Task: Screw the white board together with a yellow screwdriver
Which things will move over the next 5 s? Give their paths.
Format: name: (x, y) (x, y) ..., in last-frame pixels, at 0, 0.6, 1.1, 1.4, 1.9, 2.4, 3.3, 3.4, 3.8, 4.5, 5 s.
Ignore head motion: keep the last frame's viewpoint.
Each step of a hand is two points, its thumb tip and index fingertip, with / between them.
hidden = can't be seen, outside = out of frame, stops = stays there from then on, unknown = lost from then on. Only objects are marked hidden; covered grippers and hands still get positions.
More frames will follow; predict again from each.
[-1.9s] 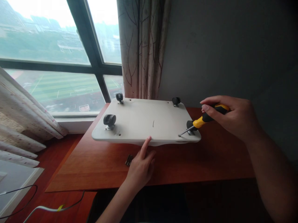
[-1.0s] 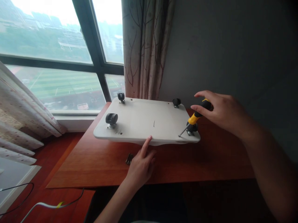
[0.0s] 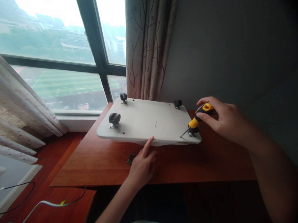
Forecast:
yellow and black screwdriver: (196, 121) (198, 121) (199, 122) (199, 122) (198, 120) (201, 121) (202, 122) (201, 121) (199, 120) (198, 121) (203, 123)
right hand: (199, 114)/(198, 107) (202, 115)/(202, 107) (205, 115)/(200, 103) (201, 114)/(202, 104) (199, 114)/(202, 103) (202, 114)/(208, 104) (201, 116)/(210, 104) (203, 115)/(207, 103) (205, 116)/(202, 99) (196, 114)/(202, 103) (208, 114)/(213, 103)

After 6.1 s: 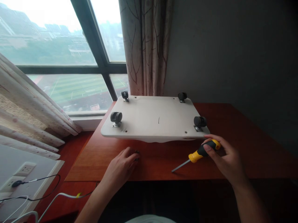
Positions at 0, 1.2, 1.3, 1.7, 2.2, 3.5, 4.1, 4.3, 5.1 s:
yellow and black screwdriver: (197, 155) (204, 151) (204, 150) (202, 150) (206, 108) (179, 78) (180, 80) stops
metal screw: hidden (155, 161) (159, 164) (161, 164) (173, 131) (173, 97) stops
left hand: (134, 160)/(139, 158) (157, 163)/(159, 160) (160, 165)/(162, 164) (164, 166)/(165, 166) (173, 132)/(174, 132) (170, 98)/(172, 96) (151, 134)/(155, 130) (145, 143)/(150, 134) (149, 149)/(151, 133)

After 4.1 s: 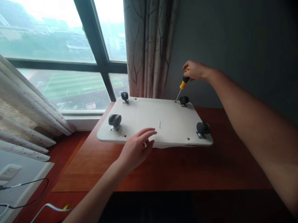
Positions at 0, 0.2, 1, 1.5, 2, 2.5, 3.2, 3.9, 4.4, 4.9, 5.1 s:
left hand: (152, 141)/(157, 136) (146, 150)/(152, 140) (150, 156)/(152, 139) (157, 161)/(160, 143) (161, 165)/(168, 157) (161, 165)/(167, 160) (160, 166)/(165, 164) stops

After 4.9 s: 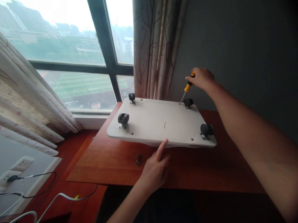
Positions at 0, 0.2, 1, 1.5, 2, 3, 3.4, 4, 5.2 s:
yellow and black screwdriver: (188, 87) (187, 87) (188, 88) (186, 87) (186, 87) (151, 147) (115, 149) (116, 153) (106, 145)
metal screw: (140, 160) (140, 160) (140, 160) (140, 160) (140, 160) (140, 160) (140, 160) (138, 158) (130, 133)
left hand: (164, 164)/(169, 162) (165, 164)/(169, 162) (164, 165)/(169, 163) (164, 165)/(169, 164) (164, 165)/(170, 163) (148, 159)/(141, 140) (123, 153)/(113, 138) (121, 154)/(109, 137) (117, 145)/(86, 126)
right hand: (185, 79)/(189, 74) (184, 79)/(187, 74) (186, 79)/(191, 73) (184, 81)/(187, 74) (185, 82)/(189, 73) (143, 141)/(143, 116) (135, 153)/(132, 139) (144, 161)/(143, 164) (158, 153)/(155, 149)

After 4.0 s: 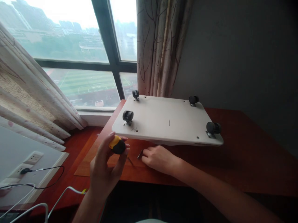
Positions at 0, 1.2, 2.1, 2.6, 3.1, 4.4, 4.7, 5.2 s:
yellow and black screwdriver: (122, 149) (112, 141) (127, 112) (130, 112) (131, 110) (134, 104) (134, 107) (136, 108)
metal screw: (143, 155) (135, 130) (148, 129) (147, 129) (144, 130) stops
left hand: (126, 151)/(115, 134) (122, 142)/(93, 123) (136, 117)/(109, 86) (138, 118)/(114, 86) (137, 112)/(119, 81) (131, 86)/(128, 72) (139, 91)/(131, 77) (137, 88)/(130, 77)
right hand: (148, 158)/(148, 161) (163, 150)/(160, 147) (174, 152)/(170, 149) (175, 151)/(171, 147) (175, 151)/(171, 148) (182, 151)/(187, 137) stops

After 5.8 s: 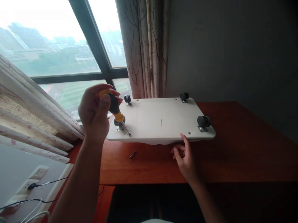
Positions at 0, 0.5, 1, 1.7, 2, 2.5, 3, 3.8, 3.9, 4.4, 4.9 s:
left hand: (110, 96)/(111, 87) (108, 95)/(109, 86) (117, 99)/(113, 87) (121, 100)/(107, 88) (114, 102)/(107, 89) (121, 101)/(109, 91) (119, 99)/(109, 94) (103, 95)/(106, 90) (116, 99)/(109, 91) (114, 100)/(107, 94) (104, 96)/(110, 96)

